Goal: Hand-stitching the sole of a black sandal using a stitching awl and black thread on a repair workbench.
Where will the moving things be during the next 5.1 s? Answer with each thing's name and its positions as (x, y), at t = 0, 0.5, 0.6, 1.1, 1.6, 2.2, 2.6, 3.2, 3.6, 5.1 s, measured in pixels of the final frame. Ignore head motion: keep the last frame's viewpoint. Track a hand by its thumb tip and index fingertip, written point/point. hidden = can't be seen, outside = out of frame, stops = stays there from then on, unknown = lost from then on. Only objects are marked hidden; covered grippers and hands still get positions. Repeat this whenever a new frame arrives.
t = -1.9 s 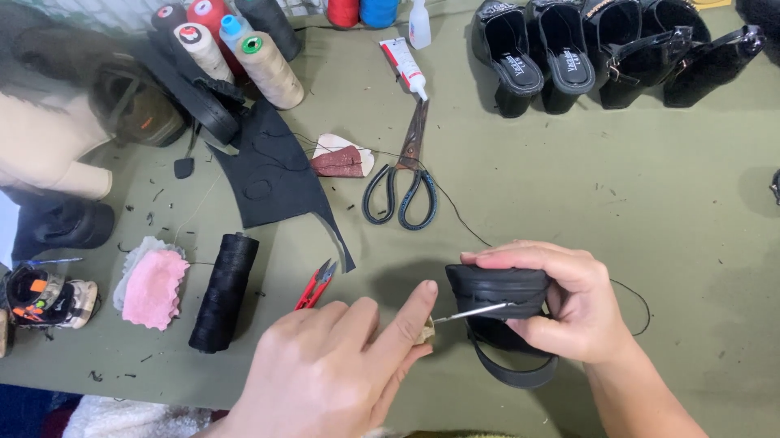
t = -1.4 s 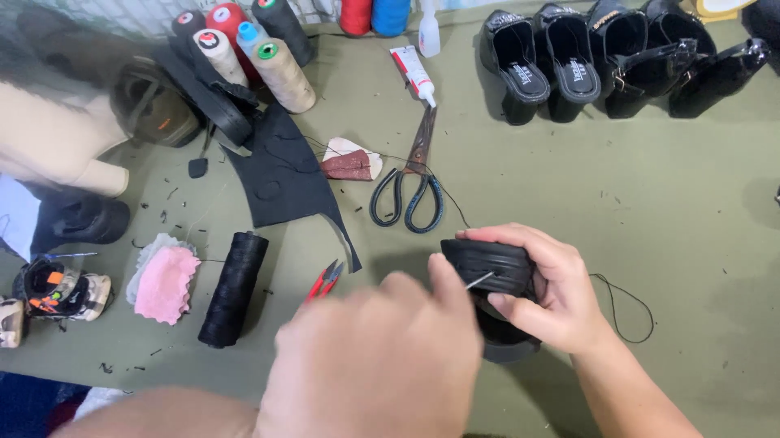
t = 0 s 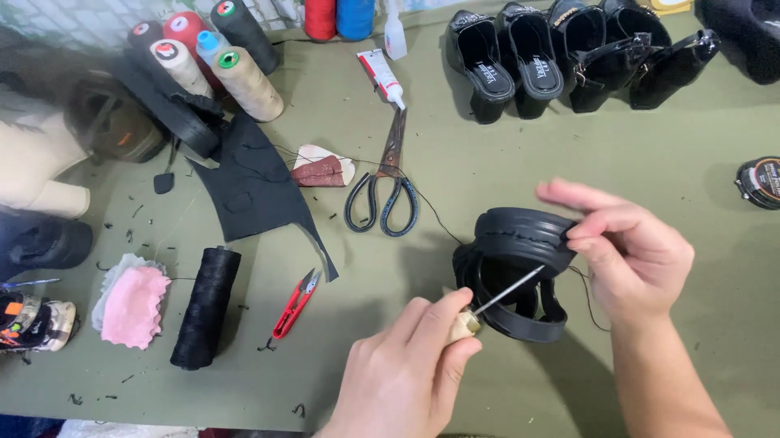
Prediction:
black sandal: (517, 268) (522, 269) (525, 266) (508, 292) (505, 302) (505, 302) (501, 305) (488, 304) (493, 296) (487, 327)
wooden-handled stitching awl: (470, 319) (496, 321) (497, 321) (468, 259) (461, 269) (461, 270) (450, 275) (441, 270) (452, 267) (431, 322)
loose black thread strand: (583, 277) (598, 282) (598, 281) (614, 316) (602, 301) (608, 315) (537, 254) (615, 280) stops
left hand: (468, 339)/(465, 298) (493, 342)/(491, 299) (493, 342)/(490, 297) (506, 320)/(469, 236) (495, 315)/(479, 256) (496, 313)/(479, 257) (490, 319)/(476, 263) (478, 313)/(465, 255) (480, 314)/(464, 244) (339, 348)/(414, 297)
right hand: (576, 233)/(575, 238) (562, 227)/(569, 237) (561, 221)/(567, 233) (516, 260)/(533, 255) (541, 282)/(575, 280) (523, 273)/(574, 285) (523, 284)/(573, 307) (517, 293)/(537, 320) (493, 300)/(499, 242) (484, 356)/(462, 287)

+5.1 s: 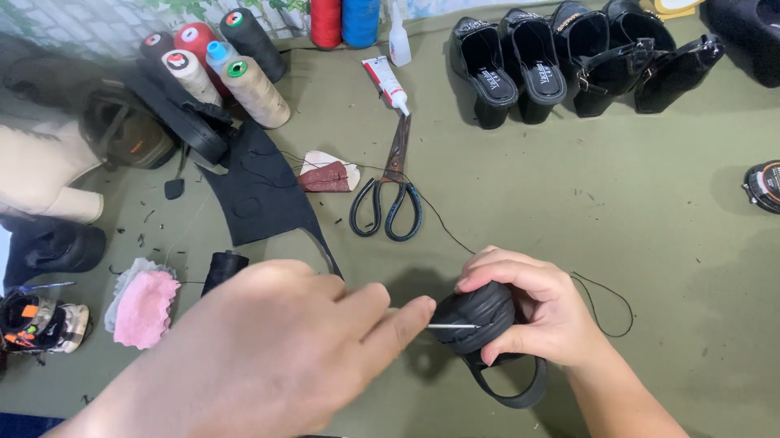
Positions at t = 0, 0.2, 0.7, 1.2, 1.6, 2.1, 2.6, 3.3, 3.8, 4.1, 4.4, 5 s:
black sandal: (487, 331) (481, 334) (485, 295) (498, 307) (496, 311) (498, 312) (496, 322) (494, 316) (498, 317) stops
wooden-handled stitching awl: (431, 326) (442, 340) (461, 323) (424, 313) (427, 314) (431, 313) (451, 321) (460, 340) (451, 326) (432, 345) (445, 333) (461, 333)
left hand: (341, 351)/(415, 301) (386, 344)/(418, 331) (453, 324)/(458, 316) (405, 336)/(425, 282) (408, 339)/(424, 290) (408, 339)/(427, 286) (386, 340)/(437, 299) (443, 346)/(466, 322) (425, 345)/(439, 308) (410, 358)/(426, 310) (420, 344)/(434, 311) (404, 339)/(456, 316)
right hand: (484, 360)/(463, 292) (478, 361)/(461, 290) (478, 297)/(494, 243) (501, 323)/(499, 258) (498, 328)/(494, 263) (514, 312)/(495, 265) (512, 307)/(493, 278) (514, 291)/(503, 273) (516, 291)/(503, 271) (524, 289)/(514, 269) (524, 291)/(510, 271) (518, 296)/(503, 277)

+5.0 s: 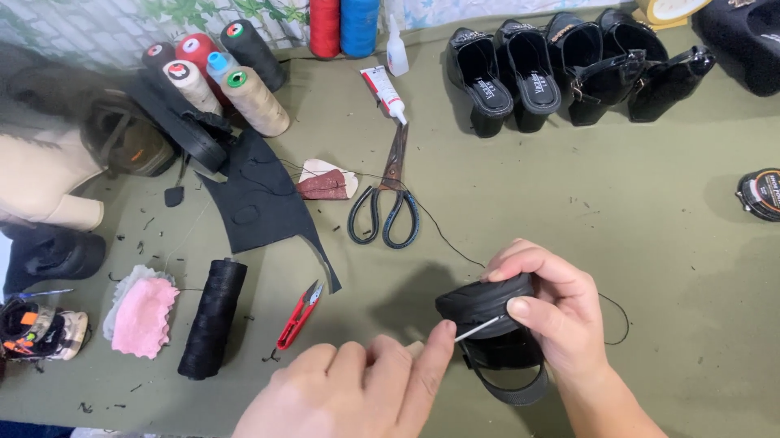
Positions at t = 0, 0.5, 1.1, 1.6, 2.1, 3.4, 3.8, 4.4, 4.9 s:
black sandal: (492, 326) (495, 298) (497, 312) (499, 313) (491, 319) (476, 311) (478, 306) (436, 330) (452, 329)
wooden-handled stitching awl: (453, 339) (451, 303) (402, 316) (406, 312) (420, 321) (425, 316) (424, 317) (418, 280) (430, 313)
left hand: (398, 345)/(448, 322) (409, 322)/(440, 287) (383, 334)/(403, 292) (389, 321)/(411, 291) (405, 330)/(429, 299) (406, 333)/(422, 288) (410, 338)/(418, 286) (413, 290)/(403, 313) (390, 267)/(372, 288)
right hand: (510, 302)/(496, 283) (508, 313)/(501, 241) (494, 330)/(504, 260) (502, 330)/(509, 266) (481, 337)/(493, 274) (458, 320)/(477, 261) (456, 311)/(479, 259) (422, 338)/(440, 296) (420, 342)/(443, 289)

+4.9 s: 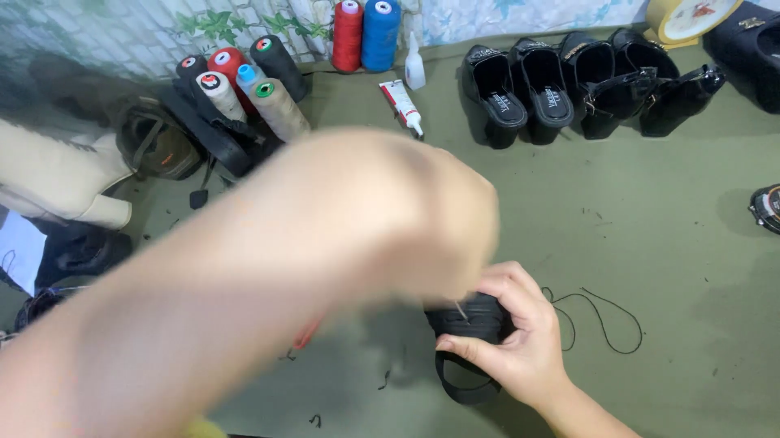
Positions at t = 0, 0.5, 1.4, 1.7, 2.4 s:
black sandal: (469, 331) (490, 319) (516, 320) (491, 315) (451, 301)
wooden-handled stitching awl: (457, 305) (384, 185) (460, 272) (430, 271) (388, 276)
left hand: (421, 262)/(402, 282) (379, 196)/(391, 178) (485, 312)/(488, 273) (457, 308)/(459, 271) (415, 301)/(412, 285)
right hand: (438, 343)/(461, 292) (512, 322)/(491, 267) (552, 318)/(531, 277) (527, 300)/(524, 248) (473, 283)/(453, 255)

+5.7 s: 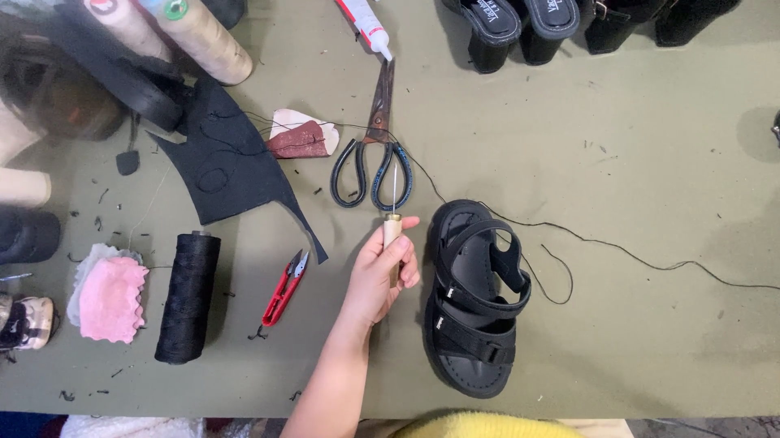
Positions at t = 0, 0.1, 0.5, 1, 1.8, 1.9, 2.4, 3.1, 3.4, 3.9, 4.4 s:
black sandal: (473, 298) (473, 298) (463, 299) (448, 309) (459, 311) (460, 312) (461, 313) (461, 317) (463, 316) stops
wooden-handled stitching awl: (392, 221) (393, 222) (410, 237) (378, 257) (448, 309) (449, 309) (459, 296) (471, 283) (472, 283) (473, 282) (481, 271)
left hand: (406, 238)/(415, 218) (408, 238)/(416, 219) (422, 255)/(431, 231) (386, 275)/(384, 251) (423, 332)/(441, 280) (426, 327)/(439, 280) (425, 311)/(450, 273) (450, 296)/(461, 270) (442, 296)/(463, 273) (446, 295)/(465, 273) (488, 287)/(471, 257)

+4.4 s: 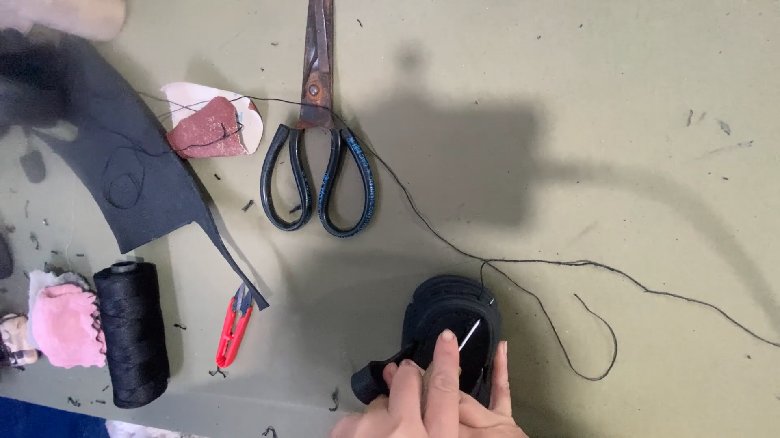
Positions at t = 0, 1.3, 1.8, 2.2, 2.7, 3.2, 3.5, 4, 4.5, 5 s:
black sandal: (451, 347) (452, 325) outside outside outside outside outside outside outside outside
wooden-handled stitching awl: (461, 348) (477, 327) outside outside outside outside outside outside outside outside
loose black thread strand: (561, 262) (561, 262) (561, 262) (565, 303) (495, 180) (469, 325) (499, 354) (478, 317) (487, 308) (496, 324)
left hand: (471, 369)/(445, 330) (462, 379)/(458, 320) outside/(426, 424) outside outside outside outside outside outside outside
right hand: (408, 387)/(433, 333) (449, 411)/(424, 369) (601, 397)/(550, 290) (714, 311)/(741, 324) unknown

